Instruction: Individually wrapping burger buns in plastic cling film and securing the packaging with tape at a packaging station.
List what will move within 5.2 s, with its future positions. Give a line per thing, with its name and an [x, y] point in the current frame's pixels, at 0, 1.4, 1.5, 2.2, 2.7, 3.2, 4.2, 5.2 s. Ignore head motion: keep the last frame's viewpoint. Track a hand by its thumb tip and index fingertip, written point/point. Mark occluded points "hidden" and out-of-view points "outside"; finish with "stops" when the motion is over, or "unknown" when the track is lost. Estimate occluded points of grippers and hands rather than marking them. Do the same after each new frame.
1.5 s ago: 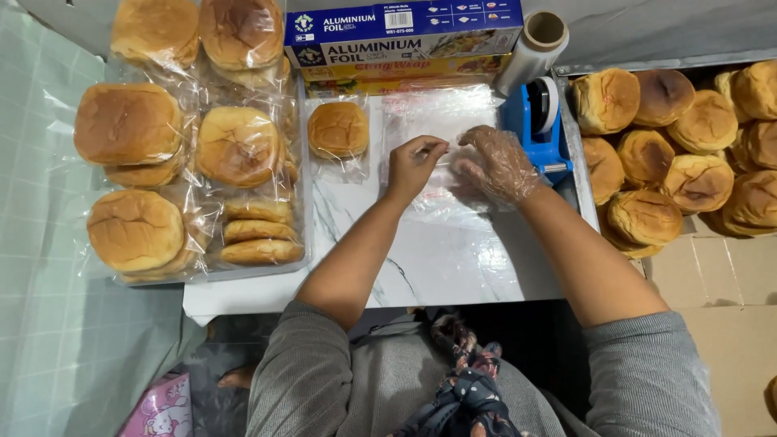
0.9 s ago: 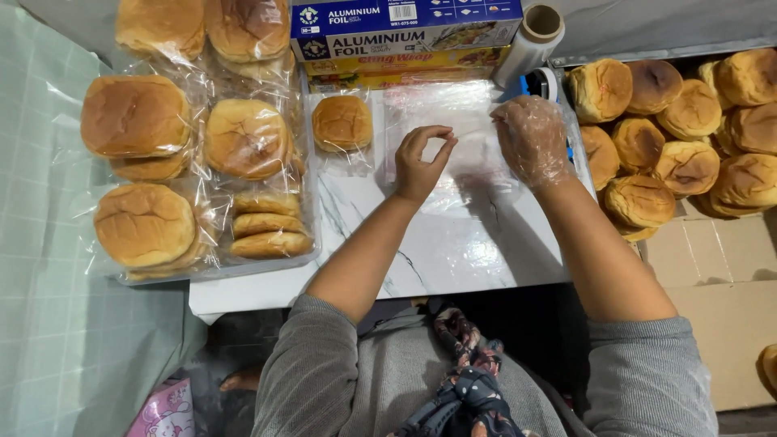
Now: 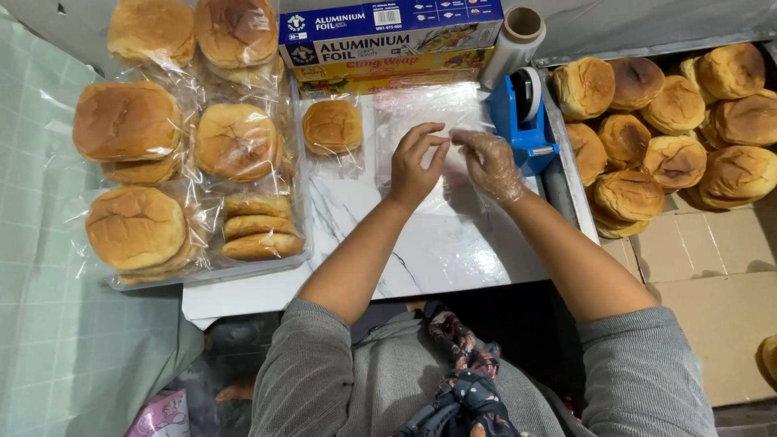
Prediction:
clear plastic bag: [442, 143] [447, 175] [445, 157] [437, 150] [436, 147] [435, 147] [434, 138] [432, 136]
left hand: [446, 140]/[447, 141] [500, 227]/[502, 196] [486, 191]/[480, 151] [443, 142]/[442, 113] [433, 137]/[434, 113] [432, 135]/[438, 113] [395, 123]/[400, 108] [393, 124]/[398, 109]
right hand: [465, 144]/[449, 137] [512, 107]/[493, 80] [509, 110]/[489, 83] [453, 148]/[438, 125] [453, 165]/[439, 124] [445, 175]/[431, 136] [675, 117]/[673, 93] [620, 192]/[651, 175]

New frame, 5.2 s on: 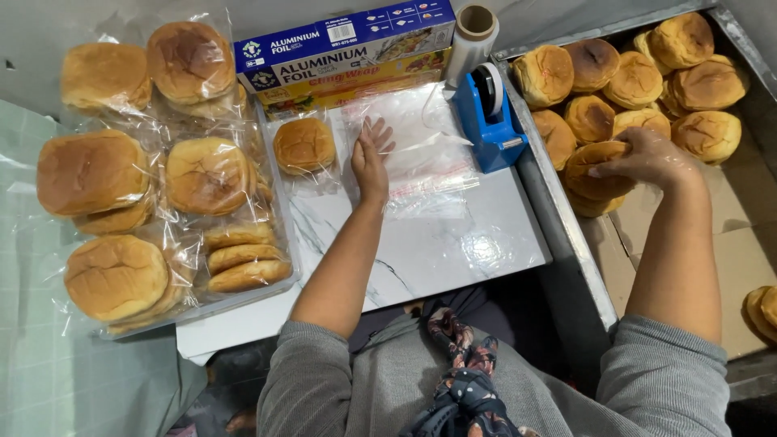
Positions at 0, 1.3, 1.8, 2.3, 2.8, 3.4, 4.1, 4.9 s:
golden burger bun: [599, 170] [430, 135] [420, 133] [413, 136] [384, 126] [403, 133] [418, 151] [410, 147]
clear plastic bag: [403, 140] [413, 142] [412, 141] [413, 141] [397, 116] [409, 118] [417, 142] [413, 136]
left hand: [363, 133]/[366, 117] [421, 149]/[399, 115] [428, 152]/[408, 126] [425, 144]/[406, 129] [377, 127]/[377, 127] [402, 138]/[398, 126] [395, 129]/[397, 123] [368, 123]/[381, 120]
right hand: [592, 171]/[619, 150] [434, 138]/[437, 110] [432, 146]/[435, 130] [431, 149]/[434, 129] [441, 127]/[446, 119] [415, 137]/[422, 114] [430, 145]/[428, 123] [441, 113]/[444, 107]

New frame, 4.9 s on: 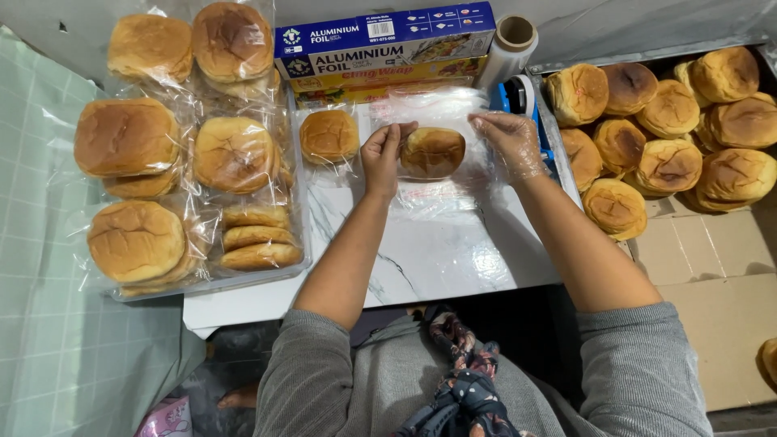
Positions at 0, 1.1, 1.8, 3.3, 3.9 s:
golden burger bun: [432, 152] [434, 122] [428, 142] [434, 142] [435, 142]
clear plastic bag: [437, 141] [434, 119] [430, 139] stops
left hand: [394, 123]/[407, 122] [391, 120]/[396, 116] [383, 128]/[369, 108] [405, 151]/[418, 142] [404, 150]/[416, 141]
right hand: [468, 121]/[471, 115] [486, 108]/[485, 105] [478, 131]/[474, 123] [479, 147]/[482, 145] [442, 166]/[433, 147]

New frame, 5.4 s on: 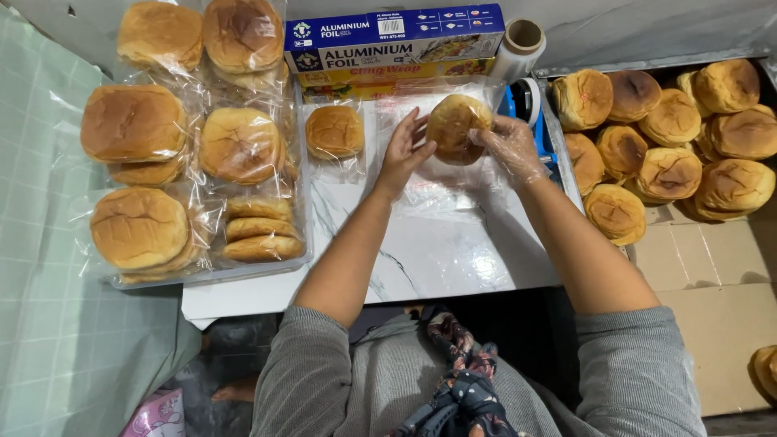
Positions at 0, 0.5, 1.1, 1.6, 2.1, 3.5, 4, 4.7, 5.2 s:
golden burger bun: [459, 129] [440, 149] [444, 157] [452, 180] [449, 185] [451, 173] [453, 172] [451, 163] [427, 125]
clear plastic bag: [459, 129] [440, 151] [443, 160] [449, 185] [447, 190] [451, 175] [453, 175] [451, 166] [427, 123]
left hand: [437, 146]/[417, 109] [447, 161]/[441, 136] [445, 173]/[440, 132] [453, 196]/[460, 154] [451, 199]/[460, 160] [444, 196]/[454, 160] [445, 195]/[454, 154] [445, 184]/[448, 147] [427, 142]/[420, 119]
right hand: [468, 131]/[469, 124] [459, 140]/[458, 132] [482, 110]/[486, 96] [460, 146]/[462, 140] [480, 120]/[481, 126] [484, 118]/[483, 120] [473, 141]/[472, 138] [477, 122]/[486, 110] [480, 118]/[484, 114]

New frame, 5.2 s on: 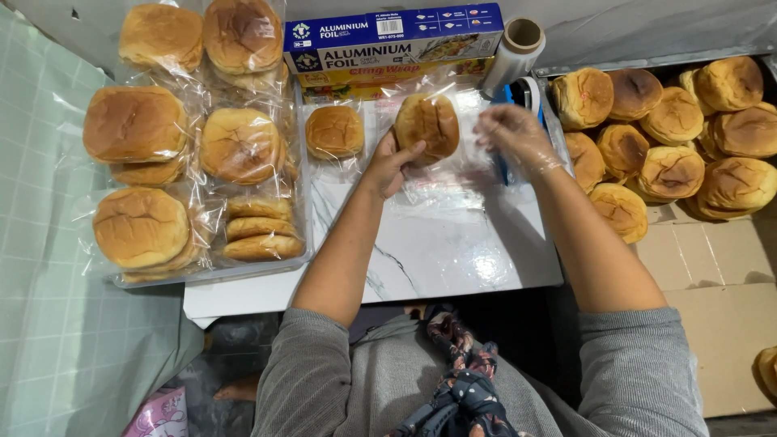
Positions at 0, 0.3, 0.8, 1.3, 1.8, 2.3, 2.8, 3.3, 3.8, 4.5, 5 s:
golden burger bun: [426, 126] [419, 120] [401, 119] [336, 120] stops
clear plastic bag: [426, 124] [419, 118] [399, 117] [339, 125] stops
clear plastic bag: hidden hidden hidden hidden hidden hidden [431, 141] [431, 141] [431, 142] [445, 128] [431, 136]
left hand: [426, 143]/[419, 120] [418, 136]/[408, 119] [401, 125]/[376, 104] [340, 123]/[321, 85] [330, 113]/[339, 100] [371, 129]/[356, 103] [393, 123]/[392, 104] [426, 160]/[435, 152] [407, 145]/[426, 132] [405, 152]/[401, 112] [376, 125]/[439, 119]
right hand: [479, 119]/[483, 115] [454, 159]/[455, 139] [458, 175]/[457, 162] [456, 166]/[456, 157] [455, 168]/[457, 158] [454, 169]/[459, 158] [461, 162]/[455, 152] [450, 186]/[449, 164] [453, 171]/[453, 170] [489, 118]/[486, 116] [473, 127]/[468, 136]

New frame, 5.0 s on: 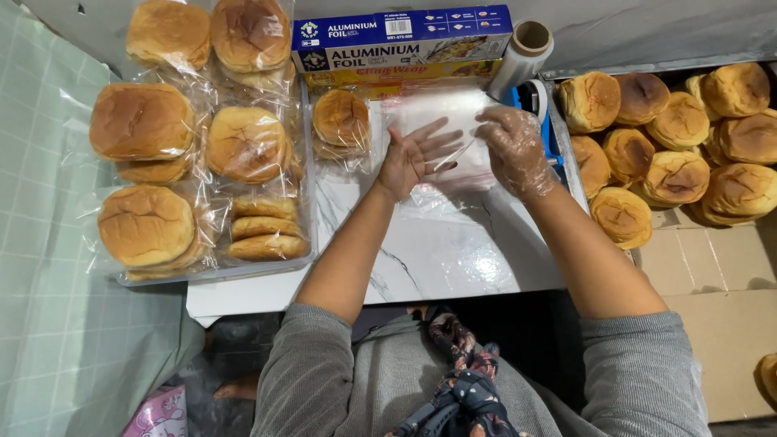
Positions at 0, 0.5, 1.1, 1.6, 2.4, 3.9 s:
clear plastic bag: [439, 136] [437, 120] [442, 145] [449, 149] [446, 152] [450, 143]
left hand: [385, 125]/[448, 119] [419, 128]/[403, 92] [414, 136]/[438, 120] [436, 141]/[433, 140] [440, 140]/[436, 137] [441, 144]/[418, 151]
right hand: [483, 128]/[477, 136] [487, 118]/[502, 91] [488, 147]/[486, 122] [478, 141]/[479, 135] [484, 138]/[479, 139] [490, 131]/[490, 129]

